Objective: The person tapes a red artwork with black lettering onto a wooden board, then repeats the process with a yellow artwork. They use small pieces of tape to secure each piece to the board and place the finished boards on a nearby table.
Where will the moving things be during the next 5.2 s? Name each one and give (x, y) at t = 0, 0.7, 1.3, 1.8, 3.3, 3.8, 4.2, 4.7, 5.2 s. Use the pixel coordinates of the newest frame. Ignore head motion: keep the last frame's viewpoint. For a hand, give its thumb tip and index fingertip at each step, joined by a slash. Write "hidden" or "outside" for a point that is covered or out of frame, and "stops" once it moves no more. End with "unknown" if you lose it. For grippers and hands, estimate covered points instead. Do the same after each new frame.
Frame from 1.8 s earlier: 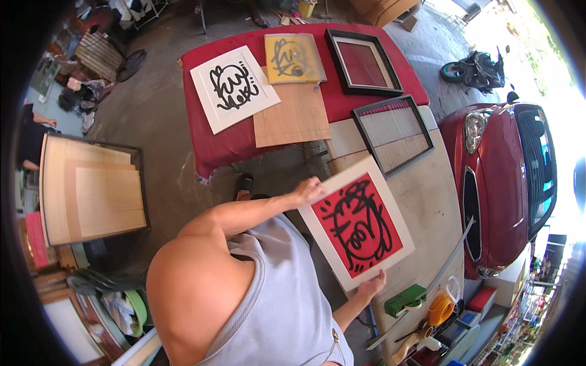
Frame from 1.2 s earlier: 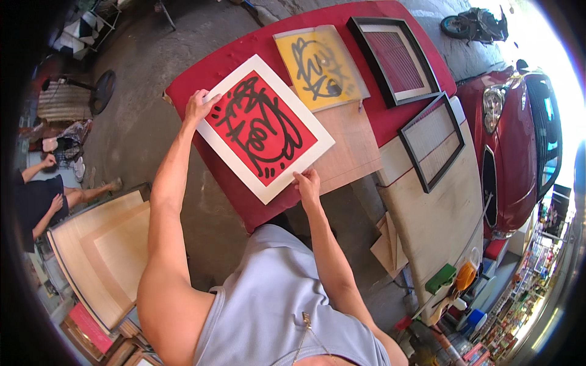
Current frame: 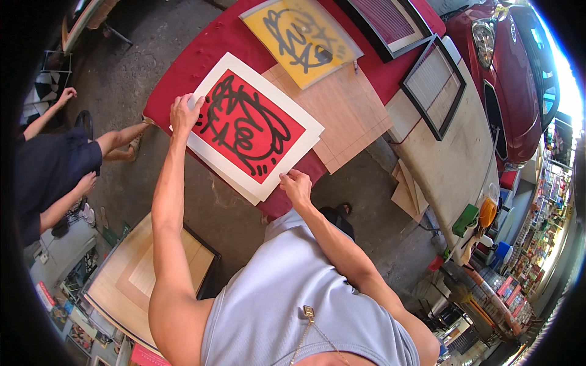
thin wooden board: (331, 110) (331, 110) (331, 110) (331, 110) (339, 118) (399, 154) (450, 178) (447, 185) (447, 185)
left hand: (203, 99)/(190, 93) (243, 93)/(230, 82) (274, 98)/(255, 83) (287, 109)/(263, 85) (338, 173)/(327, 172) (378, 218)/(373, 207) (418, 194)/(413, 187) (377, 203)/(370, 199) (306, 53)/(300, 56)
right hand: (280, 175)/(283, 170) (278, 177)/(283, 176) (279, 173)/(282, 176) (304, 177)/(307, 175) (390, 127)/(386, 124) (437, 179)/(433, 173) (439, 217)/(438, 213) (412, 221)/(409, 222) (344, 80)/(351, 58)

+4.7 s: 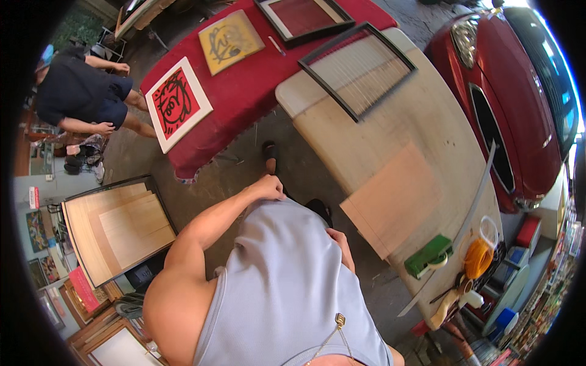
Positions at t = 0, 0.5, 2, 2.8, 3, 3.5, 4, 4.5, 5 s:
translucent plastic folder: (231, 41) (224, 41) outside (222, 33) (210, 38) (138, 26) (182, 43) (196, 55) (196, 55)
yellow artwork with black lettering: (228, 43) (223, 43) (200, 16) (135, 16) (119, 54) (105, 141) (117, 165) (166, 131) (272, 180)
left hand: (283, 197)/(278, 192) (234, 56)/(236, 60) (203, 34)/(208, 26) (103, 30)/(103, 33) (96, 86)/(95, 85) (108, 167)/(107, 165) (113, 185)/(112, 183) (151, 153)/(151, 148) (235, 168)/(240, 150)
right hand: (327, 231)/(327, 233) (255, 72)/(262, 53) (227, 5)/(230, 7) (246, 45)/(260, 40) (235, 45)/(237, 44) (160, 22)/(160, 17) (220, 38)/(229, 32) (221, 160)/(227, 131) (316, 210)/(317, 195)

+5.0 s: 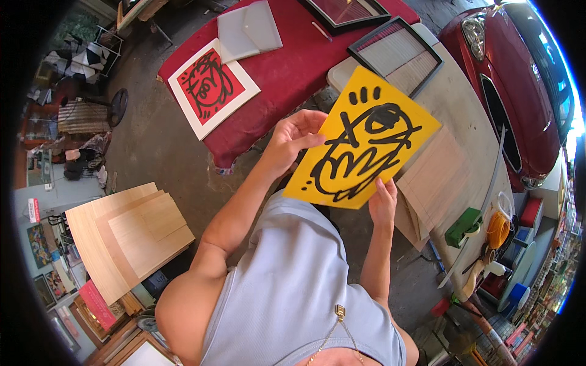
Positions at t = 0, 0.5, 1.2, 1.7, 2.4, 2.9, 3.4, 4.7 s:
yellow artwork with black lettering: (362, 142) (402, 154) (408, 171) (416, 172) (420, 172) stops
left hand: (318, 132)/(320, 116) (223, 64)/(221, 67) (374, 152)/(373, 148) (399, 156)/(397, 152) (402, 166)/(400, 152) stops
right hand: (378, 180)/(377, 166) (412, 185)/(414, 179) (419, 200)/(420, 193) (424, 196)/(428, 194) (427, 203)/(430, 201) stops

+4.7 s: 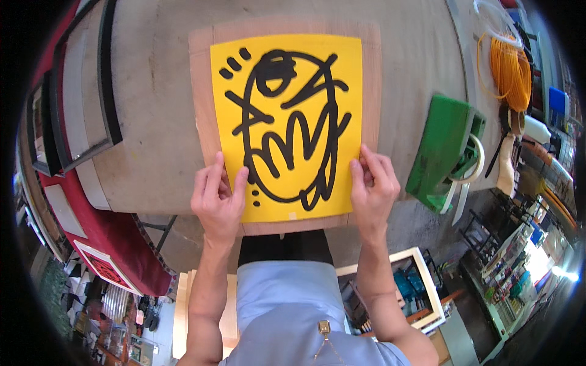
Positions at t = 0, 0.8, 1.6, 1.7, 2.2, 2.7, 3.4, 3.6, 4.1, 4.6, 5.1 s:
left hand: (242, 171)/(221, 150) (220, 154)/(213, 138) (219, 154)/(216, 138) stops
right hand: (356, 164)/(363, 148) (360, 148)/(366, 137) (359, 148)/(364, 140) (359, 149)/(364, 140) (360, 146)/(364, 137) stops

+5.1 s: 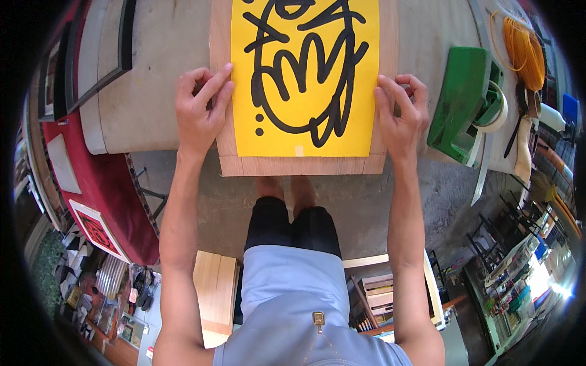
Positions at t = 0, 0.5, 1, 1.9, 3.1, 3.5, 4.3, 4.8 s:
small piece of masking tape: hidden hidden hidden hidden (458, 162) (413, 116) (380, 61) (380, 62)
left hand: (229, 86)/(230, 67) (230, 86)/(230, 68) (226, 86)/(226, 69) (355, 97)/(363, 38) (360, 104)/(370, 38) (363, 106)/(368, 40) (365, 103)/(372, 42) (367, 105)/(372, 42)
right hand: (377, 90)/(381, 80) (376, 92)/(381, 81) (374, 92)/(379, 81) (368, 91)/(373, 79) (450, 164)/(447, 165) (405, 125)/(411, 116) (381, 52)/(382, 54) (381, 52)/(384, 55)

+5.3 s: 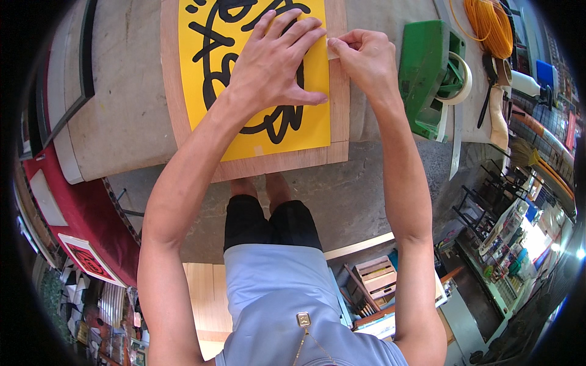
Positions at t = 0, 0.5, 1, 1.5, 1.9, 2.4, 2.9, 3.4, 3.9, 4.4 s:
small piece of masking tape: hidden hidden hidden hidden hidden hidden hidden hidden (447, 129) (445, 164)
left hand: (325, 94)/(323, 30) (327, 94)/(326, 30) (326, 93)/(326, 30) (326, 93)/(325, 32) (325, 94)/(324, 32) (325, 96)/(323, 33) (323, 93)/(323, 32) (321, 92)/(322, 35) (313, 89)/(320, 50) (317, 92)/(322, 39)
right hand: (334, 39)/(338, 43) (333, 40)/(338, 44) (331, 42)/(343, 50) (332, 57)/(347, 72) (331, 52)/(345, 66) (337, 42)/(352, 58) (329, 49)/(343, 63) (387, 120)/(399, 130) (452, 131)/(441, 133) (427, 160)/(431, 157)

